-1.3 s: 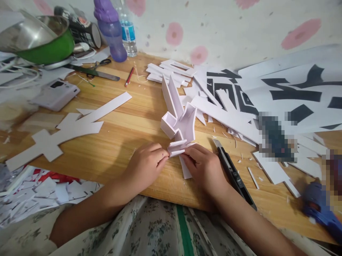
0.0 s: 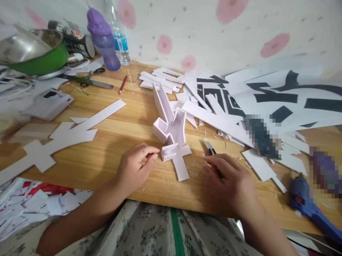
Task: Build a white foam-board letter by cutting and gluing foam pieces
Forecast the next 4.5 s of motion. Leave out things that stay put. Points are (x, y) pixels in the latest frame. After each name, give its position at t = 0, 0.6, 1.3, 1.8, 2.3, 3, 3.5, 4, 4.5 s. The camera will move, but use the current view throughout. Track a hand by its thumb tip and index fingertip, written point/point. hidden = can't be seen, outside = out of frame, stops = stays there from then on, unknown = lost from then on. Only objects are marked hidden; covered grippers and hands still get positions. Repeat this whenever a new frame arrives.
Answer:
short rectangular white foam piece: (259, 165) (259, 165) (259, 165) (255, 166) (259, 173) (186, 173) (183, 175) (188, 169) (194, 176)
left hand: (154, 153)/(159, 153) (155, 151)/(157, 145) (144, 142)/(147, 141) (151, 146)/(150, 144) (144, 154)/(146, 148) (158, 159)/(167, 154) (163, 162)/(174, 153) (163, 162)/(172, 152) (174, 188)/(177, 167)
right hand: (207, 165)/(203, 161) (223, 176)/(217, 160) (230, 188)/(223, 171) (265, 180)/(269, 171) (268, 185)/(267, 186) (187, 181)/(183, 172) (186, 187)/(180, 171) (193, 183)/(192, 169) (210, 172)/(209, 162)

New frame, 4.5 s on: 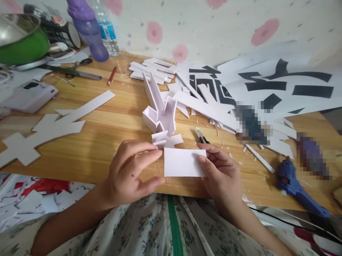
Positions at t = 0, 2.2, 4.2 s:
white foam-board letter with raised walls: (162, 117) (162, 117) (153, 120)
short rectangular white foam piece: (185, 163) (237, 152) (237, 152)
smartphone with dark teal screen: (251, 124) (239, 103) (235, 101)
left hand: (163, 172)/(163, 150) (135, 128)/(142, 119) (141, 125)/(139, 121)
right hand: (199, 156)/(198, 148) (241, 116)/(254, 104) unknown

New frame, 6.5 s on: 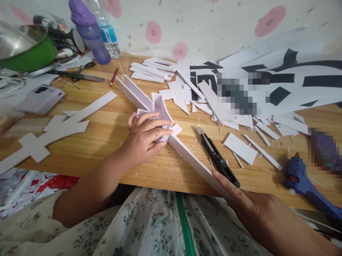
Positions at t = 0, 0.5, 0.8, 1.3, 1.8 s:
left hand: (165, 140)/(172, 134) (164, 140)/(168, 134) (160, 142)/(166, 139) (159, 143)/(166, 140) (159, 144)/(164, 144)

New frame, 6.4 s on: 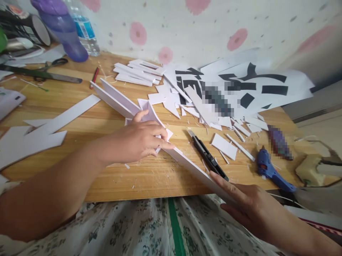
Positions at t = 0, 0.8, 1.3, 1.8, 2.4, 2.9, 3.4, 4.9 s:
white foam-board letter with raised walls: (141, 117) (139, 114) (139, 114) (137, 115) (143, 113) (150, 113) (154, 115) (155, 115)
black utility knife: (208, 156) (208, 158) (242, 148) (251, 120) (224, 121) (219, 127) (236, 126) (226, 132)
long white foam strip: (208, 181) (223, 195) (228, 199) (217, 193) (195, 166) (196, 164) (213, 171) (220, 180)
right hand: (228, 198)/(213, 171) (212, 160)/(204, 158) (236, 151)/(231, 141) (233, 132)/(238, 115) (220, 125)/(221, 118) (216, 129)/(217, 124) (207, 137)/(218, 132) (197, 146)/(203, 145)

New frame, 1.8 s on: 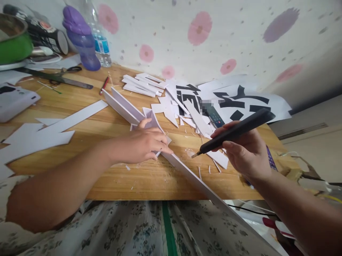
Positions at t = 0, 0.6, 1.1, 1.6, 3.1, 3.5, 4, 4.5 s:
white foam-board letter with raised walls: (143, 122) (149, 120) (154, 121) (157, 123) (158, 123) (157, 122) (153, 122) (151, 122)
black utility knife: (235, 132) (216, 133) (212, 138) (225, 137) (217, 141) (216, 140) (230, 136) (209, 156)
long white foam strip: (208, 194) (190, 169) (191, 168) (206, 175) (212, 183) (212, 185) (200, 182) (203, 189)
left hand: (158, 153)/(171, 155) (157, 151)/(166, 149) (158, 148)/(173, 156) (157, 146)/(172, 154) (159, 148)/(170, 156) (159, 148)/(170, 155) (154, 147)/(171, 154) (156, 148)/(172, 156)
right hand: (222, 141)/(226, 127) (213, 135)/(214, 130) (209, 139)/(210, 135) (202, 145)/(210, 141) (193, 152)/(198, 152) (191, 150)/(197, 150) (199, 148)/(204, 150) (206, 148)/(199, 149)

